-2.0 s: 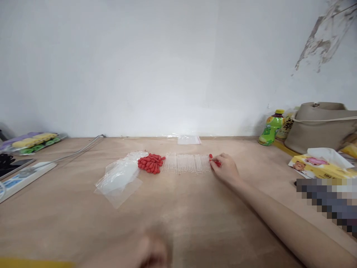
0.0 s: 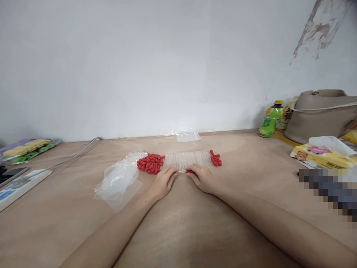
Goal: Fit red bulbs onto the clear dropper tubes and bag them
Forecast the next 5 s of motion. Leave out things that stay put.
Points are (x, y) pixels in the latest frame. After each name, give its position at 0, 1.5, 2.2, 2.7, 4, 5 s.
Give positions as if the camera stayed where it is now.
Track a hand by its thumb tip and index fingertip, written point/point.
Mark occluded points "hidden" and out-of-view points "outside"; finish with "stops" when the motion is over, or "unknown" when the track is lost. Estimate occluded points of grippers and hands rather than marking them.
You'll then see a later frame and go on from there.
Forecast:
left hand: (176, 174)/(179, 174) (175, 176)/(182, 173) (175, 179)/(183, 177) (179, 178)/(181, 178) (181, 179)/(185, 174) (183, 180)/(187, 174)
right hand: (189, 173)/(185, 172) (190, 175)/(187, 175) (190, 179)/(186, 179) (189, 176)/(186, 176) (192, 176)/(190, 174) (192, 178)/(186, 176)

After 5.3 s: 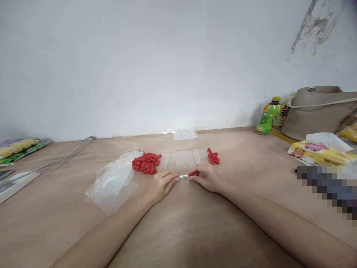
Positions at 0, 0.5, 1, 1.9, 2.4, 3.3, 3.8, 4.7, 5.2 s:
red rubber bulb: (193, 174) (192, 168) (207, 142) (201, 149) stops
clear dropper tube: (182, 176) (183, 173) (205, 156) (202, 158) stops
red rubber bulb: hidden hidden hidden (214, 156) (213, 158) (192, 169) (192, 169) (192, 172) (193, 172)
left hand: (178, 179)/(180, 176) (178, 178)/(181, 175) (179, 178)/(182, 176) (177, 161)/(172, 161) (177, 156)/(171, 157) (177, 173)/(182, 171) (177, 173)/(182, 171) (179, 176)/(184, 174) (179, 177)/(183, 173)
right hand: (191, 178)/(189, 176) (188, 173)/(187, 168) (203, 143)/(203, 143) (210, 158)/(212, 161) (208, 157)/(209, 160) (192, 170)/(187, 168) (191, 171)/(187, 170) (193, 174)/(190, 175) (192, 174)/(191, 173)

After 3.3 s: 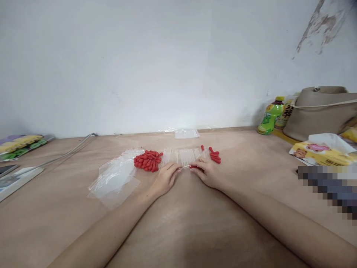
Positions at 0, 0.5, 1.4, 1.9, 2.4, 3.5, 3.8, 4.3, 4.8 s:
red rubber bulb: (194, 167) (193, 167) (194, 169) (195, 170) (194, 171) (211, 139) (207, 144) (208, 147) (208, 147)
clear dropper tube: (184, 167) (183, 167) (185, 170) (186, 170) (185, 171) (206, 151) (205, 155) (209, 155) (209, 155)
left hand: (179, 170)/(184, 169) (179, 171)/(184, 169) (180, 174)/(186, 171) (180, 174)/(184, 170) (182, 175)/(185, 175) (182, 175)/(186, 170) (183, 176)/(186, 169) (183, 175)/(185, 173) (179, 154)/(173, 155)
right hand: (193, 168)/(188, 166) (193, 169)/(189, 168) (194, 172)/(191, 173) (194, 172)/(192, 170) (193, 174)/(190, 175) (206, 140)/(207, 140) (204, 146)/(205, 143) (210, 148)/(214, 152) (215, 138)/(216, 142)

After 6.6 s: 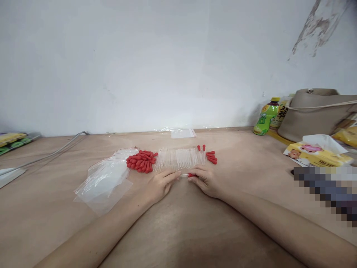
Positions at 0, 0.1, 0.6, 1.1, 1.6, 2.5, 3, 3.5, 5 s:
red rubber bulb: (191, 176) (191, 176) (190, 181) (194, 175) (192, 178) (191, 177) (191, 178) (191, 179) (206, 139)
clear dropper tube: (182, 176) (183, 176) (183, 181) (182, 177) (182, 179) (181, 179) (181, 180) (182, 180) (205, 151)
left hand: (174, 179)/(183, 174) (174, 179)/(183, 175) (174, 183)/(183, 179) (176, 179)/(180, 175) (177, 182)/(181, 178) (176, 179)/(178, 180) (177, 180)/(179, 183) (177, 180)/(175, 188) (177, 182)/(182, 174)
right hand: (191, 178)/(187, 178) (191, 178)/(187, 178) (190, 184)/(188, 183) (193, 177)/(190, 176) (190, 181)/(186, 181) (192, 180)/(190, 178) (194, 180)/(194, 181) (195, 178)/(194, 182) (203, 142)/(204, 141)

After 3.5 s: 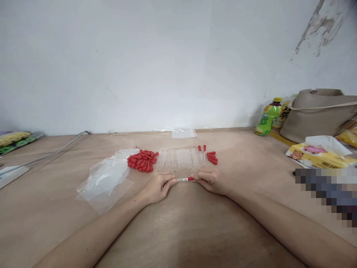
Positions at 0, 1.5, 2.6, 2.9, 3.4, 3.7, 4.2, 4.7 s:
red rubber bulb: (191, 179) (207, 139) (205, 147) stops
clear dropper tube: (182, 180) (205, 151) (206, 156) stops
red rubber bulb: hidden hidden (210, 152) (212, 148) (194, 168) (193, 171) (194, 173) (195, 167)
left hand: (177, 179)/(175, 187) (178, 181)/(182, 174) (178, 182)/(182, 180) (169, 164)/(167, 164) (180, 155)/(172, 155) (178, 155)/(172, 155) (178, 155)/(171, 155) (175, 163)/(176, 164)
right hand: (196, 179)/(194, 182) (204, 142)/(204, 141) (212, 151)/(214, 153) (211, 149)/(211, 144) (198, 169)/(192, 168) (197, 173)/(191, 173) (193, 176)/(192, 174) (196, 169)/(193, 167)

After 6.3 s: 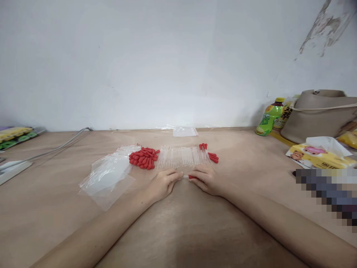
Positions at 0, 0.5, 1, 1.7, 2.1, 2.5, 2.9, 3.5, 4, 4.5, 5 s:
red rubber bulb: (192, 176) (195, 173) (193, 176) (218, 137) (216, 145) (211, 148) stops
clear dropper tube: (184, 176) (184, 175) (183, 177) (215, 155) (219, 156) stops
red rubber bulb: hidden hidden hidden hidden hidden (212, 155) (216, 151) (198, 165) (195, 168) stops
left hand: (179, 177)/(185, 176) (179, 176)/(183, 176) (180, 178)/(183, 179) (180, 177)/(183, 163) (180, 178)/(185, 167) (180, 178)/(184, 170) (180, 178)/(184, 171) (176, 157)/(174, 158) (184, 153)/(177, 153) (179, 170)/(179, 170) (180, 174)/(182, 172)
right hand: (192, 179)/(188, 178) (194, 174)/(192, 174) (191, 180)/(189, 179) (214, 141)/(215, 135) (214, 147)/(215, 145) (210, 150)/(211, 152) (211, 149)/(213, 153) (198, 166)/(195, 161) (196, 170)/(191, 168) stops

